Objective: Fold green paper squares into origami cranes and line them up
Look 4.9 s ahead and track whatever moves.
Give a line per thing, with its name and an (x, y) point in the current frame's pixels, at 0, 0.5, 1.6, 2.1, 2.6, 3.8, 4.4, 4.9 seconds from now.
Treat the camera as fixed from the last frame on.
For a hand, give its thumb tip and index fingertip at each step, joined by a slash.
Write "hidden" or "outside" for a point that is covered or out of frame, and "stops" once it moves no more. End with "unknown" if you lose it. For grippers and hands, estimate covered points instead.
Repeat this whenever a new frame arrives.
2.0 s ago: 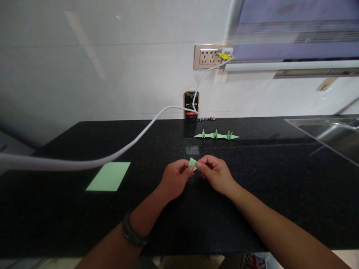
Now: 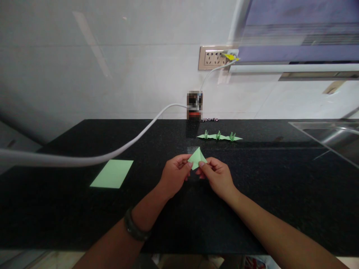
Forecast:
partly folded green origami paper: (197, 158) (196, 160) (195, 158) (196, 163) (195, 160) (196, 169) (201, 167) (202, 170)
left hand: (194, 164)/(195, 157) (192, 161)/(196, 158) (192, 161)/(198, 158) (202, 171)/(201, 159) (201, 171)/(200, 160) (195, 164)/(201, 166) (195, 162)/(201, 164) (198, 166)/(202, 164)
right hand: (201, 163)/(200, 169) (202, 164)/(200, 169) (205, 162)/(201, 155) (205, 162)/(203, 161) (200, 167)/(197, 163) (199, 167)/(203, 161) (199, 165)/(200, 166) (199, 166)/(201, 168)

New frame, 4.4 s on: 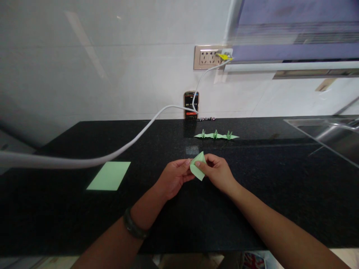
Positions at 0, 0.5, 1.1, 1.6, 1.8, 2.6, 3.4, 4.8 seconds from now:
partly folded green origami paper: (198, 166) (199, 169) (198, 170) (198, 172) (199, 173) (194, 168) (190, 164) (186, 160)
left hand: (192, 161)/(198, 162) (195, 165)/(199, 163) (196, 165)/(198, 166) (197, 167)/(200, 167) (198, 168)/(200, 168) (193, 165)/(192, 158) (187, 161)/(190, 160) (185, 159)/(187, 164)
right hand: (197, 163)/(197, 165) (197, 165)/(198, 167) (198, 163)/(198, 165) (201, 160)/(198, 162) (202, 160)/(199, 163) (196, 166)/(198, 172) (196, 164)/(196, 168) (195, 174)/(192, 173)

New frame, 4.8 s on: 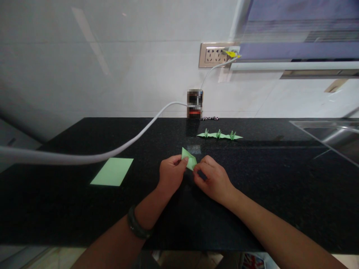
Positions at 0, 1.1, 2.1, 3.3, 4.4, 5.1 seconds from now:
partly folded green origami paper: (189, 159) (194, 164) (191, 161) (199, 175) (197, 178) (198, 181)
left hand: (188, 158)/(189, 163) (194, 163)/(196, 164) (192, 159)/(194, 161) (198, 162)/(202, 173) (197, 166)/(199, 174) (198, 167)/(201, 177)
right hand: (198, 173)/(194, 173) (200, 164)/(199, 164) (200, 169)/(190, 162) (200, 161)/(199, 165) (199, 163)/(198, 163) (200, 163)/(199, 167)

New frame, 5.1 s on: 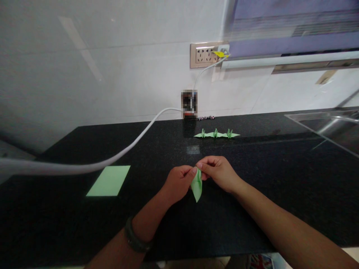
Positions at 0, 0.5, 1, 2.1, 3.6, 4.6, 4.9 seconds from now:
partly folded green origami paper: (197, 184) (198, 182) (202, 186) (201, 185) (193, 162) (194, 165) (195, 165)
left hand: (196, 170)/(200, 179) (201, 175)/(202, 178) (202, 179)/(200, 178) (200, 177)/(198, 179) (194, 167)/(195, 167) (197, 170)/(196, 170) (198, 171)/(197, 171)
right hand: (198, 165)/(197, 169) (198, 165)/(199, 168) (195, 169)/(197, 173) (199, 163)/(196, 161) (200, 163)/(199, 160) (198, 165)/(198, 163) (196, 167)/(198, 164)

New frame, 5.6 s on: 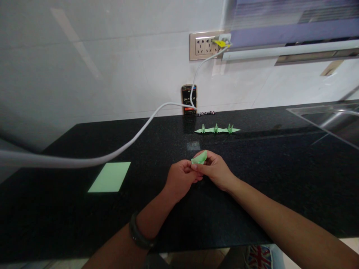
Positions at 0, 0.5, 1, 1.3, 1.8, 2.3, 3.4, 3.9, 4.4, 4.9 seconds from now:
partly folded green origami paper: (199, 159) (201, 160) (195, 165) (193, 163) (192, 165) (193, 167) (196, 171) (197, 172) stops
left hand: (202, 171)/(200, 169) (204, 172)/(201, 171) (200, 166)/(194, 159) (198, 164)/(194, 156) (196, 161)/(196, 158) (198, 164)/(197, 164) (201, 167)/(200, 169) (201, 168)/(201, 171) stops

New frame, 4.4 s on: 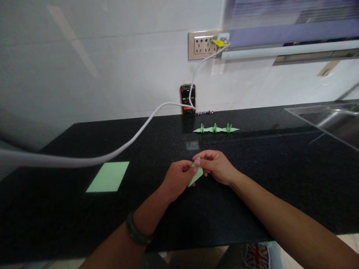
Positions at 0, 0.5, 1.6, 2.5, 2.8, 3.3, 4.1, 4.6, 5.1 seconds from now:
left hand: (201, 167)/(200, 172) (200, 167)/(199, 172) (195, 161)/(197, 165) (195, 161)/(198, 166) (197, 162)/(200, 166) (195, 160)/(202, 167) (199, 165)/(203, 167) (196, 162)/(203, 168) (196, 163)/(202, 168)

